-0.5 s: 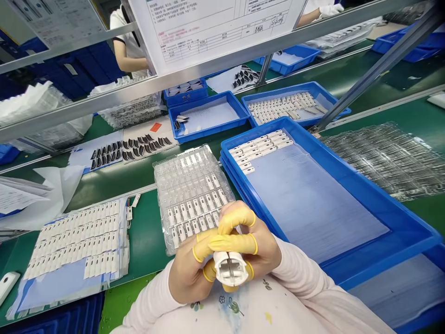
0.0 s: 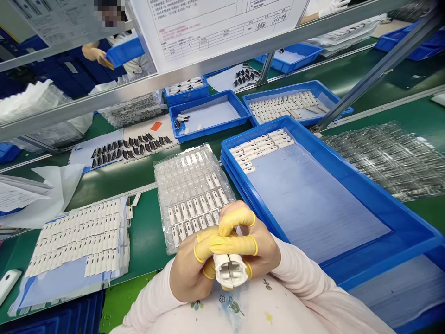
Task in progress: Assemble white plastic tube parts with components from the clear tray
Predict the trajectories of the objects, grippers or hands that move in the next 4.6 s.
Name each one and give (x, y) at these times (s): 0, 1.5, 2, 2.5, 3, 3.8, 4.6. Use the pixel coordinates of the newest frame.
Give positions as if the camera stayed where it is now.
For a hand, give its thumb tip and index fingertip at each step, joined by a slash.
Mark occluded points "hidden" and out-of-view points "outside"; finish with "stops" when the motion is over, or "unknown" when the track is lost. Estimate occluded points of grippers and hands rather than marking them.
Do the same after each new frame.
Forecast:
white plastic tube shell: (222, 268) (206, 233) (212, 243) (216, 237) (213, 221) (199, 192) (193, 182)
white plastic tube shell: (237, 268) (223, 230) (233, 235) (232, 231) (227, 213) (221, 190) (201, 180)
left hand: (226, 262)/(237, 250) (206, 236)/(212, 211) (203, 232)/(206, 225) (209, 232)/(207, 219) (206, 212)/(206, 202) (194, 184)/(193, 181) (200, 181)/(197, 178)
right hand: (218, 281)/(210, 253) (227, 215)/(217, 218) (230, 212)/(226, 218) (229, 210)/(227, 215) (223, 194)/(216, 205) (219, 178)/(217, 181) (201, 181)/(201, 176)

